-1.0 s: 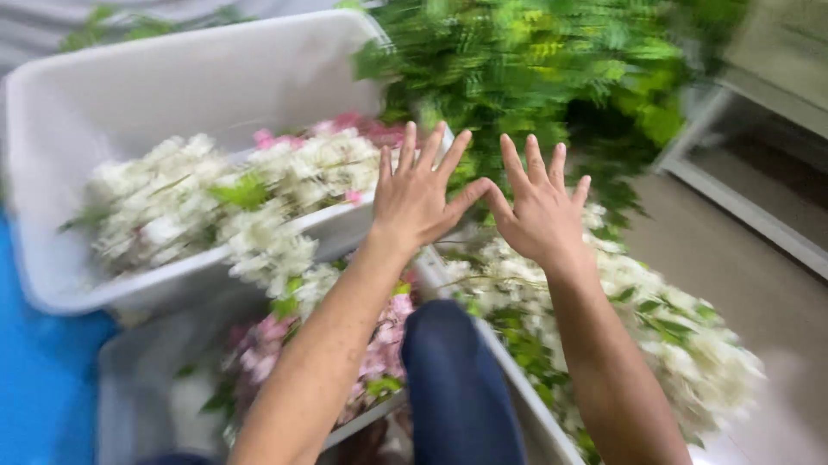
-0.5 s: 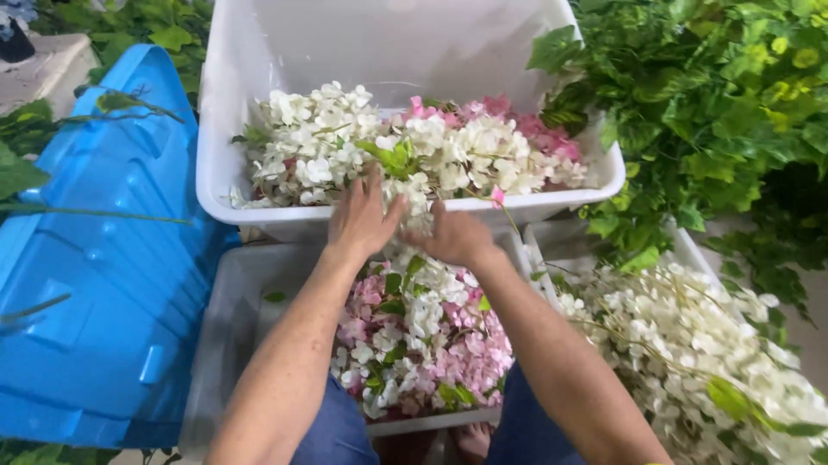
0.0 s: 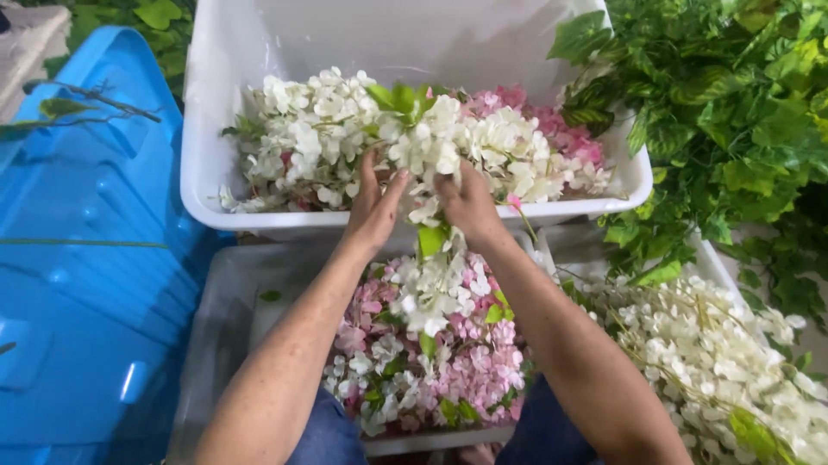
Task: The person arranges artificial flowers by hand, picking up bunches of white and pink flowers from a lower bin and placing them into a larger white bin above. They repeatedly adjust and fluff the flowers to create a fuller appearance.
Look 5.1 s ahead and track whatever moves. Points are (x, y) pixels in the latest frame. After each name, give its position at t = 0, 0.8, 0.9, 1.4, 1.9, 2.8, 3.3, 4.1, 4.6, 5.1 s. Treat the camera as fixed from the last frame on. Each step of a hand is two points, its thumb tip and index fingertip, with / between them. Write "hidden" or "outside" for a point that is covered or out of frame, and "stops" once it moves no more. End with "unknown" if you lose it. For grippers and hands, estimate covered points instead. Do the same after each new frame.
white artificial flower spray with green leaves: (427, 181) (428, 190) (440, 189) (409, 192) (339, 129) (362, 114) (392, 94) (345, 113) (377, 104) (405, 133)
left hand: (409, 164)/(379, 150) (423, 222)/(425, 216) (406, 211)/(417, 208) (441, 242)/(430, 256) (321, 170)/(324, 167) (330, 138)/(284, 150) (342, 173)/(289, 136) (402, 188)/(363, 173) (417, 209)/(417, 187) (452, 249)/(458, 234)
right hand: (435, 182)/(433, 169) (443, 186)/(450, 172) (452, 189)/(453, 177) (430, 223)/(420, 190) (495, 194)/(504, 187) (498, 153)/(492, 148) (584, 132)/(574, 123) (416, 243)/(417, 239) (453, 188)/(439, 193) (459, 195)/(467, 176)

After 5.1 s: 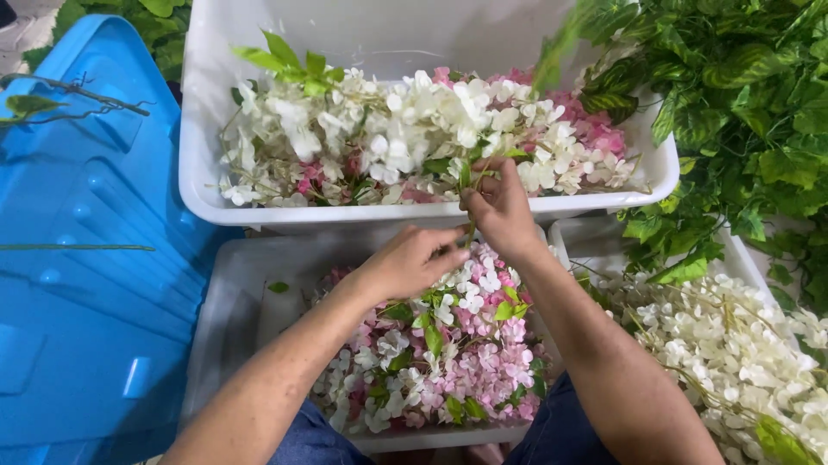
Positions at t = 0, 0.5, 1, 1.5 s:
white artificial flower spray with green leaves: (408, 123) (358, 152) (398, 167) (400, 162)
left hand: (457, 250)/(465, 233) (397, 193)/(383, 201) (418, 233)/(422, 222) (409, 216)/(409, 197)
right hand: (466, 191)/(475, 169) (403, 260)/(399, 240) (414, 202)/(438, 184) (429, 201)/(439, 164)

